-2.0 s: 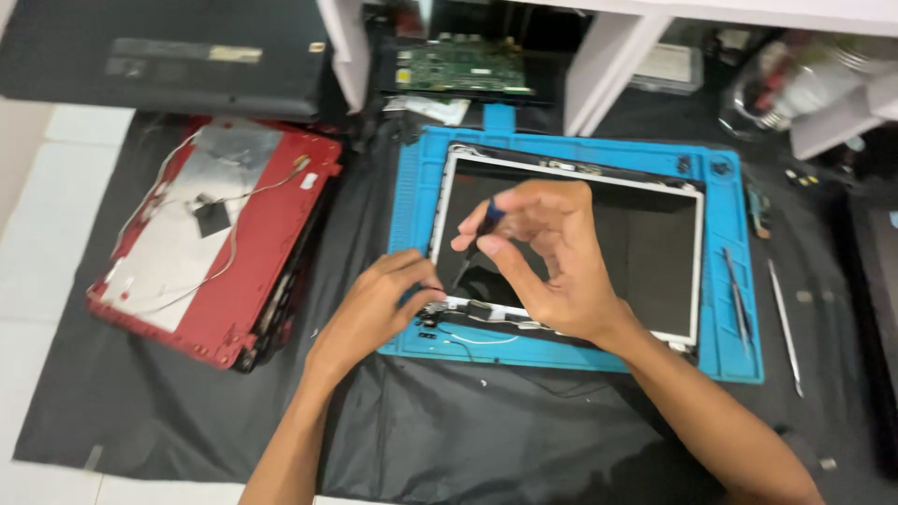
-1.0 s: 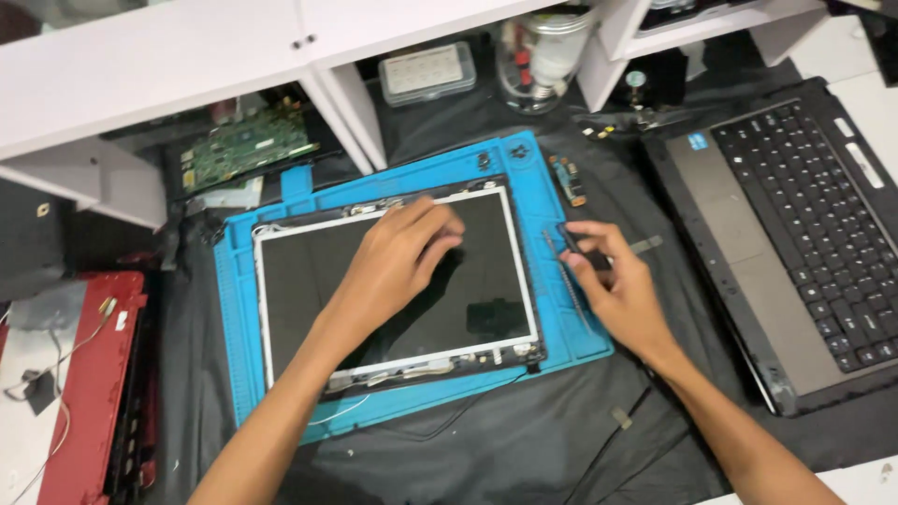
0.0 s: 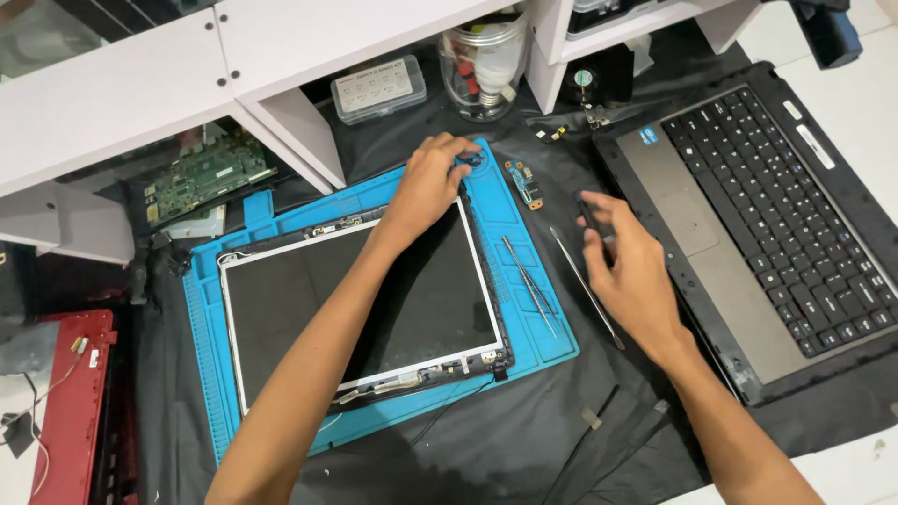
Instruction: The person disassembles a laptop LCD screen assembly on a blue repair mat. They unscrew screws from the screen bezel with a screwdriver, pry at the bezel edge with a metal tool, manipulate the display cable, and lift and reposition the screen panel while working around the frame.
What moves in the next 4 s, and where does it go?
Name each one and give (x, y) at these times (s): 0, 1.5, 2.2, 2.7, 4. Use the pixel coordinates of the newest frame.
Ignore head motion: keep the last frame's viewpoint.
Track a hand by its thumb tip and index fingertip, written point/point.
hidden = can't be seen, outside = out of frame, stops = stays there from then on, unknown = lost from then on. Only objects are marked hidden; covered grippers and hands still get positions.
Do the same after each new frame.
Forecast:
dark blue-capped screwdriver: (600, 238) (558, 243) (591, 225) (598, 227) (579, 237)
left hand: (465, 166)/(473, 148) (480, 310)/(488, 299) (561, 245)/(557, 247) (573, 235)/(563, 240) (552, 239)/(540, 220)
right hand: (587, 234)/(587, 192) (570, 271)/(575, 247) (592, 260)/(593, 251) (590, 263)/(595, 254) (594, 261)/(602, 253)

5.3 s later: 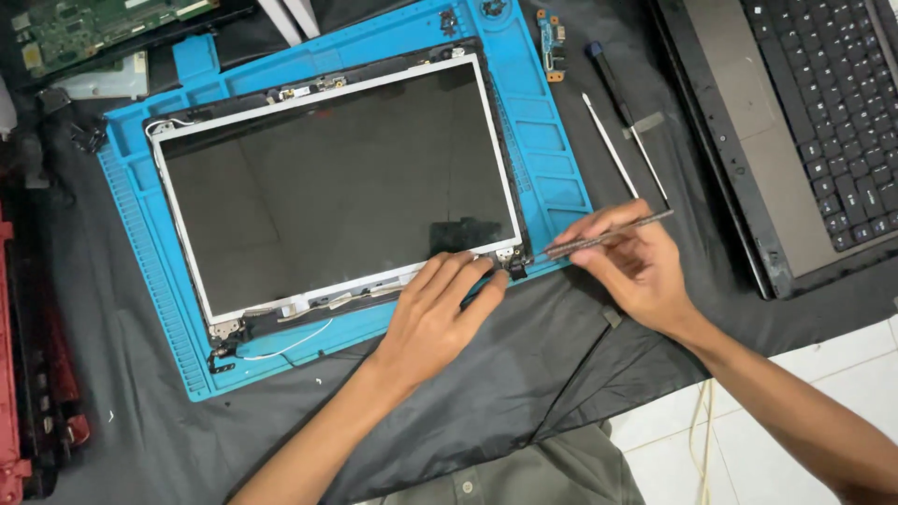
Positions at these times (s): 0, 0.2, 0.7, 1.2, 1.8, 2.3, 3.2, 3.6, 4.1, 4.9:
metal tweezers: (603, 236) (595, 255) (592, 254) (593, 252) (589, 249) (585, 251) (610, 238) (593, 244) (603, 244) (606, 181)
left hand: (484, 302)/(500, 272) (484, 296)/(495, 271) (496, 281)/(493, 253) (490, 273)/(492, 243) (488, 265)/(504, 244) (490, 266)/(505, 247) (488, 274)/(504, 252) (494, 270)/(508, 249) (502, 263)/(521, 239) (486, 251)/(482, 241)
right hand: (580, 255)/(593, 233) (573, 275)/(587, 249) (574, 268)/(586, 251) (571, 262)/(585, 245) (565, 261)/(582, 238) (567, 262)/(579, 247) (583, 252)/(602, 231) (571, 259)/(586, 238) (581, 251)/(596, 237) (596, 186)/(601, 173)

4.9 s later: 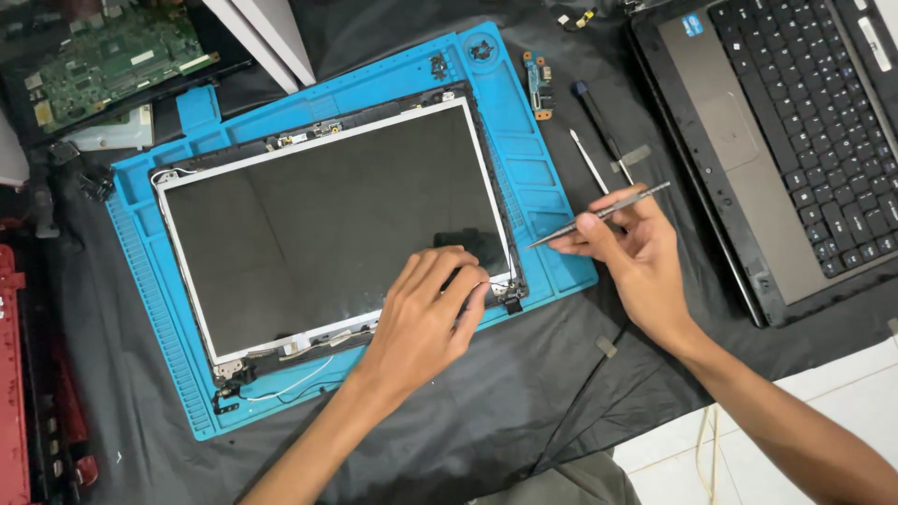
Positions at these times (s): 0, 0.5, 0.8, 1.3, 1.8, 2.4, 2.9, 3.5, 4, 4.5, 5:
laptop LCD screen assembly: (337, 233) (337, 233) (337, 233) (337, 233) (337, 233) (337, 233) (346, 230) (338, 233) (247, 207) (362, 349) (386, 307)
metal tweezers: (599, 215) (573, 203) (574, 204) (592, 198) (570, 154) (568, 156) (582, 149) (562, 186) (643, 68) outside outside
left hand: (483, 289)/(478, 280) (492, 303)/(484, 290) (495, 285)/(478, 263) (493, 244)/(505, 223) (480, 252)/(500, 219) (479, 245)/(500, 211) (453, 151)/(425, 78) (461, 137)/(441, 78) (92, 32)/outside (5, 329)/outside (192, 262)/(185, 221)
right hand: (589, 221)/(594, 208) (558, 212)/(564, 198) (562, 214)/(566, 198) (575, 206)/(583, 190) (558, 158)/(568, 144) (556, 158)/(565, 147) (579, 150)/(563, 143) (522, 250)/(566, 225) (542, 182)/(625, 151) (485, 28)/outside (469, 23)/(507, 16)

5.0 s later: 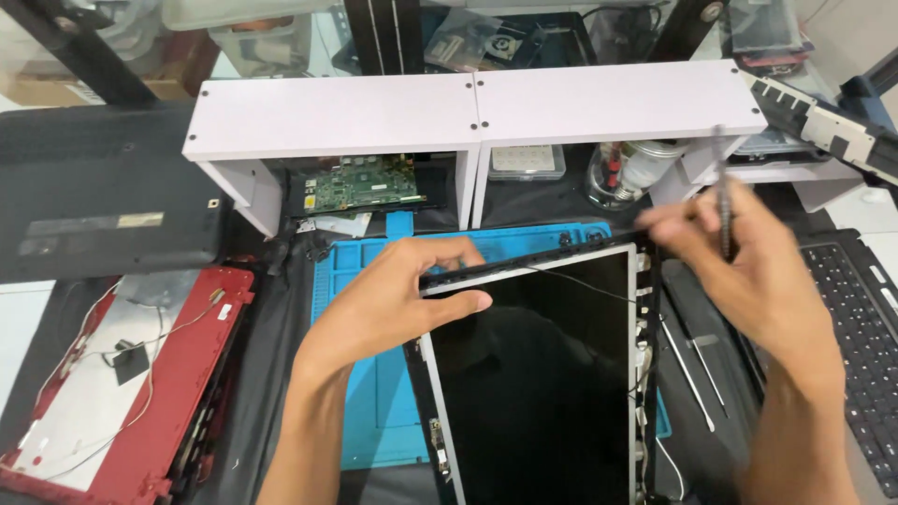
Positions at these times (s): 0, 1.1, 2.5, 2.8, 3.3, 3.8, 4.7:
metal tweezers: (723, 196) (629, 223) (629, 194) (618, 199) (613, 192) (600, 183) (560, 190)
left hand: (486, 302)/(476, 280) (485, 288)/(505, 248) stops
right hand: (671, 225)/(695, 228) (587, 239)/(601, 220) (598, 219)/(602, 195) (589, 225)/(592, 201) (581, 220)/(585, 203) (573, 216)/(575, 190) (536, 221)/(535, 201)

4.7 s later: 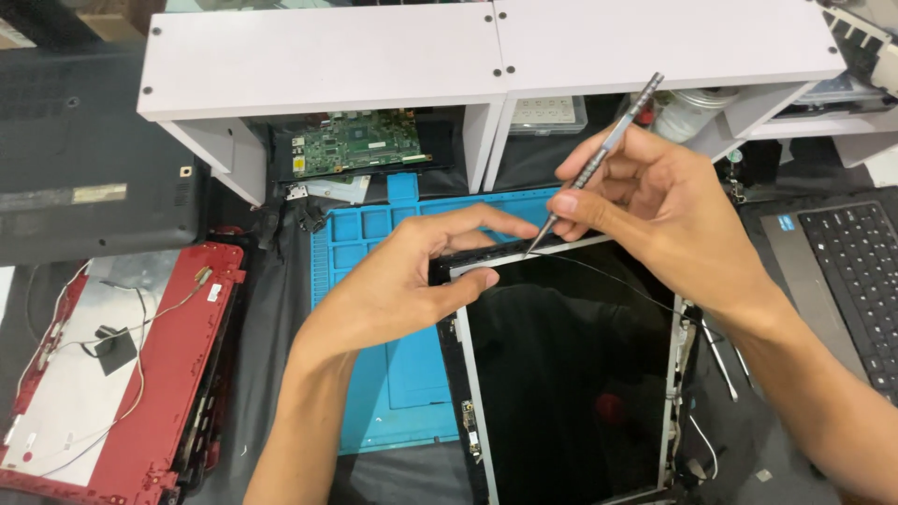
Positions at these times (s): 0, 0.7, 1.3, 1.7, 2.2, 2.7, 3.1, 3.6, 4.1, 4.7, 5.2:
laptop LCD screen assembly: (571, 372) (578, 369) (579, 371) (575, 367) (578, 367) (580, 363) (581, 360) (582, 361) (556, 363) (533, 375) (519, 386)
metal tweezers: (596, 163) (608, 163) (584, 143) (574, 144) (549, 153) (561, 155) (592, 148) (880, 146) (703, 384) (712, 239) (716, 312)
left hand: (494, 283)/(532, 237) (487, 282)/(514, 203) (488, 280)/(519, 203) (485, 275)/(515, 200) (485, 271)/(501, 172) (454, 276)/(506, 166) (454, 273)/(505, 172) (494, 283)/(510, 194) (487, 285)/(503, 218) (495, 290)/(483, 272) (450, 270)/(435, 298)
right hand: (566, 201)/(564, 176) (577, 200)/(579, 182) (555, 181)/(554, 153) (545, 186)/(544, 163) (523, 192)/(522, 168) (541, 187)/(541, 172) (570, 182)/(568, 165) (839, 179)/(824, 202) (665, 422)/(654, 396) (664, 259)/(657, 250) (675, 314)/(684, 277)

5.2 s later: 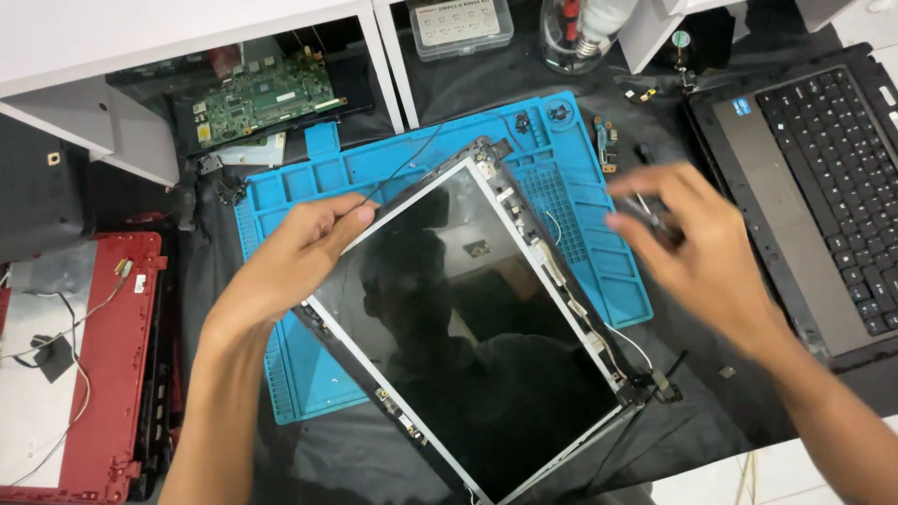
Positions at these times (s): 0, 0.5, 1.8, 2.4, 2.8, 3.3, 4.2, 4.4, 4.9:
laptop LCD screen assembly: (466, 323) (479, 349) (425, 311) (416, 327) (399, 297) (415, 294) stops
dark blue-capped screwdriver: (651, 168) (651, 168) (651, 168) (651, 168) (651, 168) (651, 168) (689, 251) (648, 258) (619, 272)
metal tweezers: (650, 215) (613, 285) (533, 107) (583, 240) (539, 208) (587, 204) (612, 207) stops
left hand: (371, 216)/(363, 247) (346, 253)/(367, 271) (298, 346)/(282, 338) (287, 387)/(277, 386) (283, 357)/(264, 387) (322, 330)/(294, 350) (540, 287)/(540, 281) (538, 287)/(541, 281) (570, 292)/(579, 277)
right hand: (609, 224)/(615, 182) (583, 307)/(592, 302) (494, 159)/(504, 143) (562, 262)/(559, 250) (526, 228)/(536, 211) (591, 222)/(595, 198) (686, 251)/(783, 217) (641, 265)/(715, 238) (607, 285)/(667, 254)

